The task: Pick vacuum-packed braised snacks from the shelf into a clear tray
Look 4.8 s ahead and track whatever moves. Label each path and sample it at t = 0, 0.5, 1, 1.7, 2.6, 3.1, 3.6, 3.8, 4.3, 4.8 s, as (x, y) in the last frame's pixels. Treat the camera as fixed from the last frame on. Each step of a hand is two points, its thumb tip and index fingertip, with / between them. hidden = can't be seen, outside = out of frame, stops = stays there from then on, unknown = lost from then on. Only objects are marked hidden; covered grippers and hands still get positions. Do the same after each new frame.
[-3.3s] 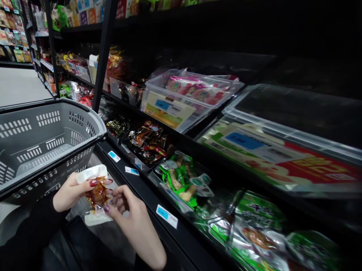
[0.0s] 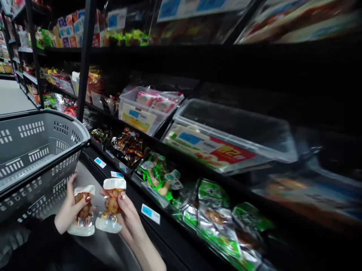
vacuum-packed braised snack with white ends: (84, 210) (90, 239) (92, 248) (89, 257) (94, 247) (95, 243) (92, 263) (89, 268) (94, 252) (94, 248)
vacuum-packed braised snack with blue label: (112, 205) (106, 213) (110, 219) (111, 235) (105, 219) (108, 215) (108, 234) (120, 246) (109, 218) (107, 216)
left hand: (90, 194)/(82, 178) (108, 228)/(97, 231) (114, 229)/(104, 237) (94, 227)/(115, 241) (111, 231)/(108, 228) (111, 232)/(108, 227) (102, 233)/(113, 239) (109, 264)/(102, 250) (111, 230)/(113, 234) (109, 226)/(110, 229)
right hand: (117, 194)/(110, 188) (108, 197)/(104, 197) (111, 197)/(108, 204) (123, 210)/(118, 211) (111, 199)/(111, 202) (114, 198)/(115, 201) (117, 209)/(116, 212) (117, 215)/(121, 224) (126, 188)/(115, 189) (113, 195)/(114, 198)

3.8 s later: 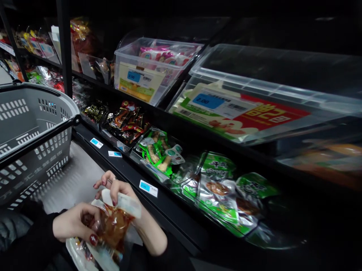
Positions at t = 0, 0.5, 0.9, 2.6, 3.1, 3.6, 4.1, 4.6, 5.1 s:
vacuum-packed braised snack with white ends: (81, 251) (88, 232) (87, 228) hidden hidden (74, 193) (76, 222) (80, 232) (78, 250)
vacuum-packed braised snack with blue label: (114, 228) (104, 198) (101, 196) hidden hidden (76, 182) (79, 200) (86, 208) (87, 208)
vacuum-packed braised snack with red label: hidden hidden hidden hidden hidden hidden (94, 191) (101, 200) (102, 217)
left hand: (102, 246)/(96, 230) (105, 210)/(108, 212) (103, 206)/(105, 208) unknown
right hand: (109, 198)/(115, 205) (120, 167)/(109, 169) (107, 175)/(109, 178) unknown

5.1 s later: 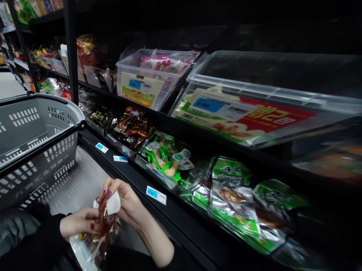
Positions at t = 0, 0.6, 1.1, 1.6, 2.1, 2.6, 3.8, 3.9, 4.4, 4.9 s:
vacuum-packed braised snack with white ends: (83, 250) (85, 234) (86, 236) (89, 244) (86, 242) (83, 240) hidden hidden hidden hidden
vacuum-packed braised snack with blue label: (92, 211) (93, 211) (94, 212) (95, 224) (94, 218) (91, 217) (88, 207) (88, 205) (88, 198) (88, 206)
vacuum-packed braised snack with red label: (106, 218) (114, 209) (114, 205) (110, 213) (112, 210) (103, 214) (112, 199) (122, 194) (125, 197) (101, 212)
left hand: (99, 225)/(114, 232) (107, 216)/(97, 218) (109, 216)/(98, 217) (111, 229)/(113, 224) (95, 198)/(109, 217) (100, 219)/(109, 215) (98, 193)/(103, 193) (97, 195)/(99, 181) (96, 197)/(82, 166) (106, 213)/(106, 209)
right hand: (112, 195)/(111, 196) (114, 178)/(109, 177) (111, 182)/(111, 183) (105, 186)/(104, 189) (116, 184)/(116, 189) (115, 191)/(107, 184) (119, 173)/(117, 183) (127, 168)/(124, 178) (126, 167)/(126, 180) (106, 183)/(102, 192)

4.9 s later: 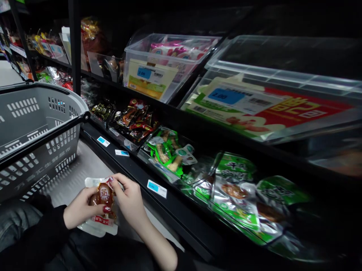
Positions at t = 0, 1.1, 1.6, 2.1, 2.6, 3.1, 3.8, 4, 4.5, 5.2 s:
vacuum-packed braised snack with blue label: (92, 199) (86, 188) (90, 189) (90, 191) (91, 189) (88, 191) (95, 190) (107, 182) (120, 169) (109, 188)
vacuum-packed braised snack with red label: (105, 205) (124, 172) (106, 180) (105, 183) (102, 180) (101, 178) (93, 175) (90, 174) (86, 168) (89, 168)
left hand: (111, 206)/(110, 202) (92, 185)/(71, 153) (97, 187)/(68, 161) (97, 188)/(69, 161) (89, 183)/(88, 160) (93, 191)/(99, 177) (86, 184)/(98, 174) (98, 194)/(97, 169) (94, 183)/(92, 167) (94, 184)/(94, 168)
right hand: (110, 177)/(106, 185) (124, 166)/(123, 161) (104, 179)/(103, 178) (107, 180)/(102, 174) (98, 187)/(98, 172) (94, 187)/(95, 174) (107, 182)/(108, 189) (121, 175)/(120, 182) (128, 166)/(130, 171) (105, 181)/(106, 183)

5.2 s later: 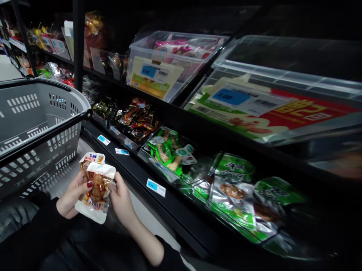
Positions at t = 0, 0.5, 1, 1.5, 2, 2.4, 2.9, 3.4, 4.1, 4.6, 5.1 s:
vacuum-packed braised snack with white ends: (97, 191) (99, 190) (127, 173) (112, 179) (113, 170) (119, 167) (117, 168) (116, 169) (96, 182) (86, 180) (86, 177)
vacuum-packed braised snack with blue label: (110, 186) (121, 178) (133, 170) (129, 170) (126, 170) (132, 167) (130, 168) (130, 168) (112, 180) (112, 181) (109, 182)
vacuum-packed braised snack with red label: (90, 166) (89, 168) (92, 176) (95, 179) (84, 172) (87, 174) (85, 176) (88, 179) (83, 179) (76, 174) (76, 173)
left hand: (95, 182)/(95, 166) (93, 174)/(92, 165) (88, 170)/(98, 172) (93, 175)/(96, 170) (81, 167)/(89, 160) (82, 171)/(91, 169) (100, 184)/(94, 173) (93, 171)/(92, 170) (100, 189)/(85, 166) (96, 180)/(83, 160) (95, 176)/(84, 162)
right hand: (106, 179)/(107, 181) (108, 175)/(106, 177) (136, 159)/(134, 166) (104, 180)/(110, 171) (115, 171)/(124, 161) (123, 167)/(132, 159) (119, 169)/(129, 159) (119, 169)/(128, 160) (99, 185)/(109, 172) (114, 175)/(113, 167) (113, 179)/(110, 168)

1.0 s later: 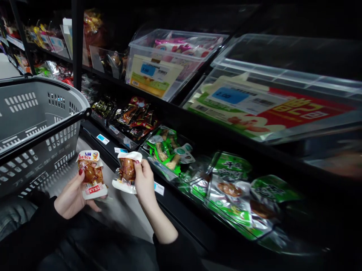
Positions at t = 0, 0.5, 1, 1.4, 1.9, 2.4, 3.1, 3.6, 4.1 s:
vacuum-packed braised snack with white ends: (127, 172) (111, 178) (113, 169) (118, 166) (116, 167) (116, 168) (96, 181) (86, 179) (85, 176)
vacuum-packed braised snack with blue label: (132, 169) (129, 169) (125, 169) (131, 166) (129, 166) (129, 167) (112, 179) (111, 180) (109, 181)
vacuum-packed braised snack with red label: (92, 175) (94, 178) (83, 171) (86, 173) (85, 175) (87, 178) (82, 178) (76, 173) (75, 172)
left hand: (87, 169)/(98, 171) (92, 174)/(96, 169) (80, 166)/(88, 159) (82, 170)/(90, 168) (99, 183)/(94, 172) (93, 170)/(91, 169) (100, 188)/(85, 165) (96, 179)/(82, 159) (94, 175)/(83, 161)
right hand: (136, 158)/(133, 165) (103, 179)/(110, 170) (114, 170)/(124, 160) (122, 166)/(132, 158) (119, 168)/(128, 158) (118, 168)/(128, 159) (98, 184)/(109, 171) (113, 174)/(113, 166) (112, 178)/(109, 167)

